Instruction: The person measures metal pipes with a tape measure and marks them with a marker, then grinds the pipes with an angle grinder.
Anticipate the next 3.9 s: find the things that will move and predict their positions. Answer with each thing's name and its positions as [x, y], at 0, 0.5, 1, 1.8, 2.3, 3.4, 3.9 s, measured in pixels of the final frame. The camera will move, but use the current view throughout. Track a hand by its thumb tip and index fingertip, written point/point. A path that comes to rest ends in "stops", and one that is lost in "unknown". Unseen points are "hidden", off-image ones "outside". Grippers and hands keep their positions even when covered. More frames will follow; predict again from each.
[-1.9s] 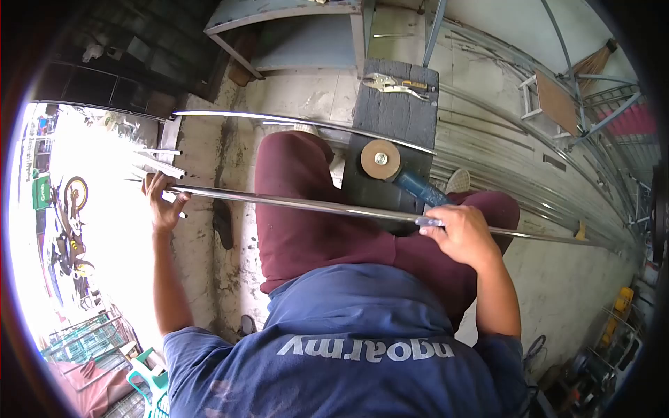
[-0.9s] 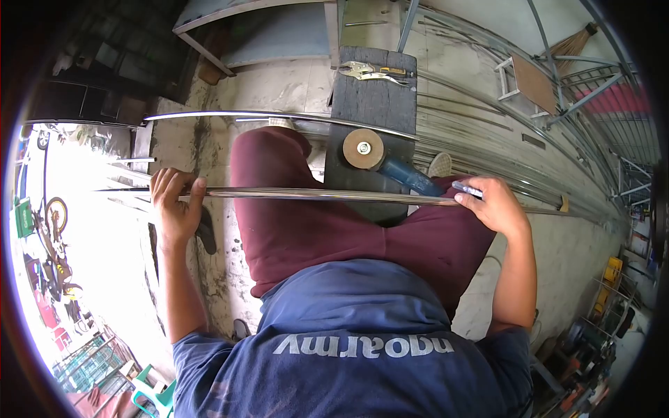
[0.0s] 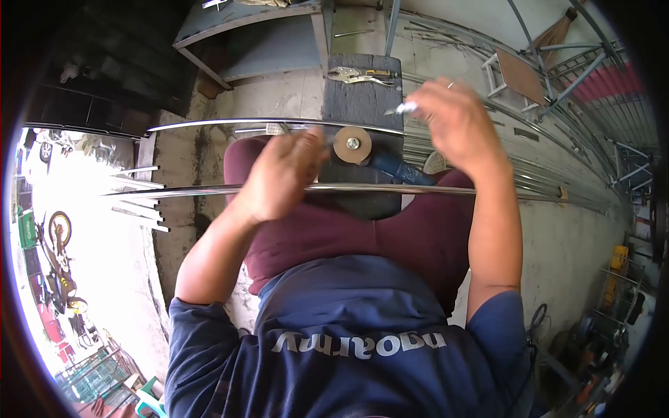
white marker pen: [406, 108] [415, 89] [389, 81] [388, 119] [392, 126] [415, 180] [335, 193]
translucent marker cap: [401, 142] [354, 119] [422, 54] [374, 141] [387, 145] [436, 202] [318, 221]
yellow and black tape measure: hidden hidden outside outside outside [364, 180] [285, 202]
left hand: [314, 129]/[320, 163] [337, 107]/[350, 146] [341, 99]/[359, 130] [302, 11]/outside outside [330, 177]/[338, 152] [282, 220]/[259, 203]
right hand: [427, 111]/[414, 105] [444, 72]/[412, 79] [402, 68]/[396, 61] [382, 117]/[392, 104] [390, 124]/[397, 115] [392, 186]/[371, 151] [310, 204]/[341, 168]

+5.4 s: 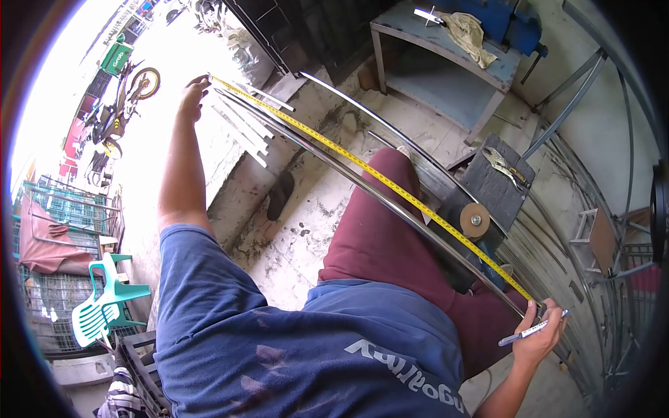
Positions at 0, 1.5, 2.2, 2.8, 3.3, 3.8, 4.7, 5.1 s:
long steel pipe: [402, 212] [402, 212] [402, 212] [402, 212] [402, 212] [485, 264] [466, 248] [464, 246]
white marker pen: [533, 329] [531, 321] [537, 326] [542, 330] [546, 330] stops
translucent marker cap: [507, 341] [517, 330] [522, 337] [527, 343] [532, 341] [534, 336] stops
yellow and black tape measure: [392, 186] [463, 244] [471, 260] [463, 256] [527, 304] [502, 270] [478, 248] [472, 242]
left hand: [206, 79]/[208, 76] [201, 75]/[205, 79] [331, 118]/[342, 87] [501, 313]/[497, 298] [510, 304]/[509, 288] [423, 217]/[432, 204] [387, 191]/[394, 176] [400, 191]/[396, 176]
right hand: [536, 301]/[545, 309] [528, 311]/[539, 317] [534, 316]/[544, 318] [536, 322]/[546, 322] [542, 320]/[552, 321] [543, 316]/[552, 317] stops

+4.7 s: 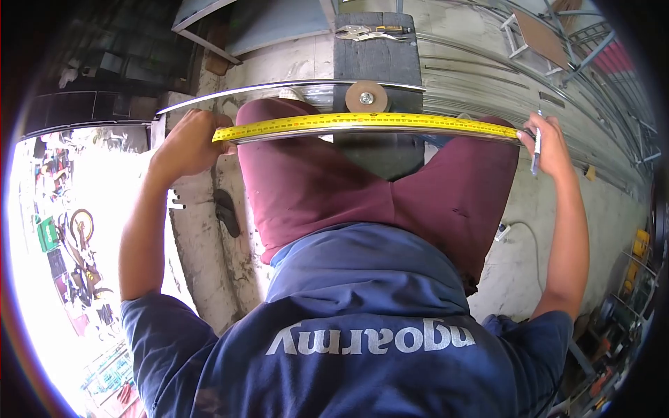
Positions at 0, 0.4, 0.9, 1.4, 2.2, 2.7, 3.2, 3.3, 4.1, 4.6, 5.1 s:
long steel pipe: [361, 130] [354, 130] [341, 133] [340, 137] [303, 138] [305, 141] [305, 140] [305, 140] [306, 140] [306, 140] [338, 139]
white marker pen: [537, 143] [539, 145] [532, 158] [423, 156] [341, 160] [332, 167] [331, 167] [331, 167] [331, 166] [334, 167] [485, 151]
translucent marker cap: [534, 166] [537, 166] [517, 174] [464, 179] [383, 182] [366, 198] [363, 199] [362, 199] [361, 198] [368, 196] [467, 183]
yellow and black tape measure: [366, 120] [343, 120] [314, 118] [335, 123] [293, 124] [295, 126] [291, 126] [290, 126] [289, 126] [288, 125] [315, 117]
left hand: [230, 150]/[228, 132] [239, 139]/[231, 130] [242, 138]/[228, 137] stops
right hand: [523, 135]/[531, 130] [524, 134]/[531, 128] [519, 144]/[529, 136] [373, 139]/[368, 133] [305, 147]/[316, 142] [304, 146]/[316, 142] [304, 147]/[315, 145] [304, 147]/[315, 144] [304, 146]/[316, 144] [306, 148]/[318, 145] [472, 121]/[482, 115]

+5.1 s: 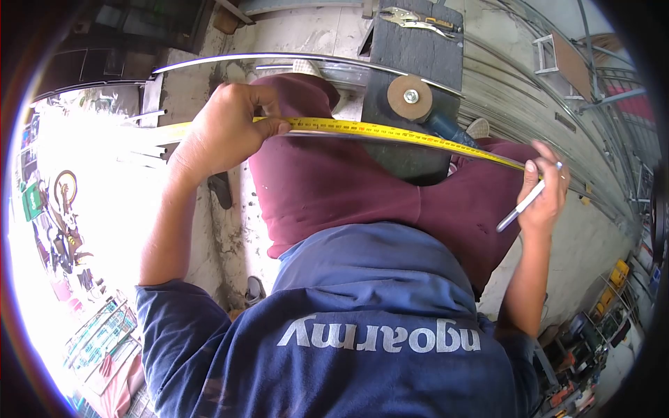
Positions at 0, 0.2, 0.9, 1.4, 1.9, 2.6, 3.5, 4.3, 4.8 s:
long steel pipe: [382, 141] [388, 142] [449, 154] stops
white marker pen: [530, 198] [547, 207] [544, 163] [522, 107] [534, 44] [551, 48] [592, 90] [589, 85] outside
translucent marker cap: [506, 222] [529, 214] [517, 170] [483, 110] [472, 51] [495, 50] [489, 43] [511, 58] hidden
yellow and black tape measure: [392, 133] [410, 137] [516, 142] [498, 83] [489, 29] outside outside stops
left hand: [279, 125]/[269, 120] [276, 125]/[265, 120] [491, 149]/[534, 136] [392, 60]/[355, 1] [497, 22]/[493, 35] outside [493, 40]/[477, 54] [514, 66]/[508, 63] outside
right hand: [526, 164]/[536, 163] [535, 194]/[557, 193] [522, 163]/[556, 147] [495, 112]/[535, 90] [469, 45]/[519, 38] [504, 51]/[529, 53] [571, 78]/[537, 49] [538, 65]/[530, 76] [510, 53]/[501, 56]

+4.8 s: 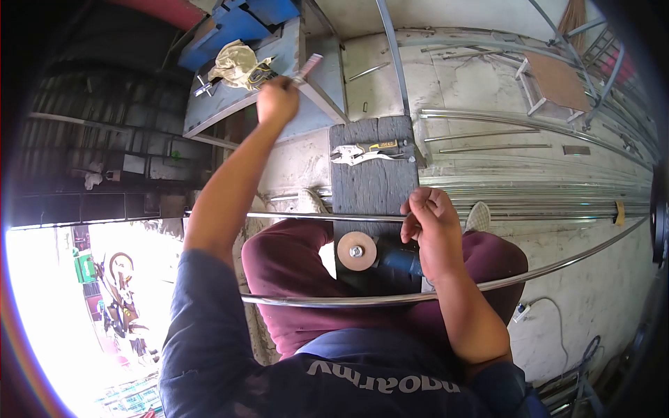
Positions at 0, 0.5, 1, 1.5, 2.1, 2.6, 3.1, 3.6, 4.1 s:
long steel pipe: [382, 300] [382, 300] [382, 300] [398, 263] [418, 191] [403, 189] [416, 204] [430, 195] [415, 195]
white marker pen: [305, 71] [286, 61] [285, 84] [285, 84] [285, 84] hidden hidden hidden hidden
left hand: [296, 85]/[292, 83] [282, 73]/[272, 72] [235, 271]/[225, 271] [240, 281]/[227, 276] [322, 208]/[313, 204] [338, 204]/[333, 195] [282, 213]/[283, 211] [273, 218]/[278, 205] [303, 232]/[286, 202]
right hand: [413, 195]/[412, 195] [405, 195]/[407, 193] [401, 387]/[384, 390] outside [522, 189]/[520, 193] [520, 167]/[511, 186] [549, 182]/[536, 192] [557, 182]/[540, 185] [557, 180]/[541, 189]

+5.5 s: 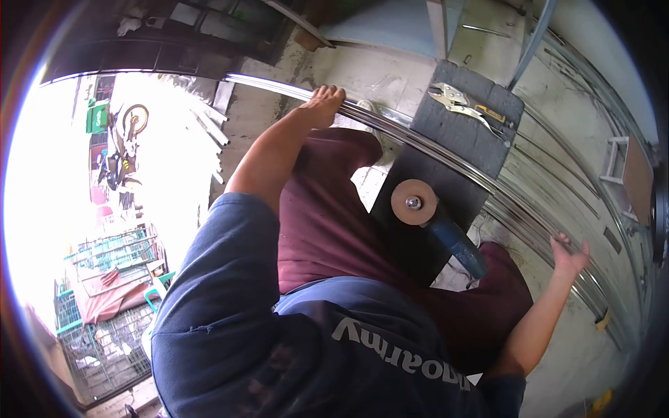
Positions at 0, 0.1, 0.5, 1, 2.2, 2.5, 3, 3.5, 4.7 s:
long steel pipe: [476, 170] [477, 172] [488, 171] [490, 169] [496, 178] [504, 181] [493, 174] stops
shorter steel pipe: [361, 118] [363, 118] [403, 129] [397, 125] [425, 140] [426, 140] [363, 124] [350, 124] [390, 123]
blue angle grinder: [441, 227] [441, 227] [441, 227] [441, 227] [441, 227] [441, 227] [454, 243] [528, 306] [442, 239]
left hand: [327, 109]/[340, 98] [324, 106]/[338, 97] [324, 102]/[341, 94] [327, 98]/[340, 94] [480, 186]/[492, 163] [476, 182]/[488, 166] [474, 182]/[485, 163] [473, 181]/[482, 167] [474, 180]/[489, 166]
right hand: [584, 237]/[567, 235] [583, 234]/[567, 235] [578, 226]/[570, 227] [574, 232]/[569, 229] [575, 236]/[568, 228] [554, 220]/[541, 218] [454, 265]/[472, 241] [529, 307]/[543, 275] [442, 262]/[458, 225]

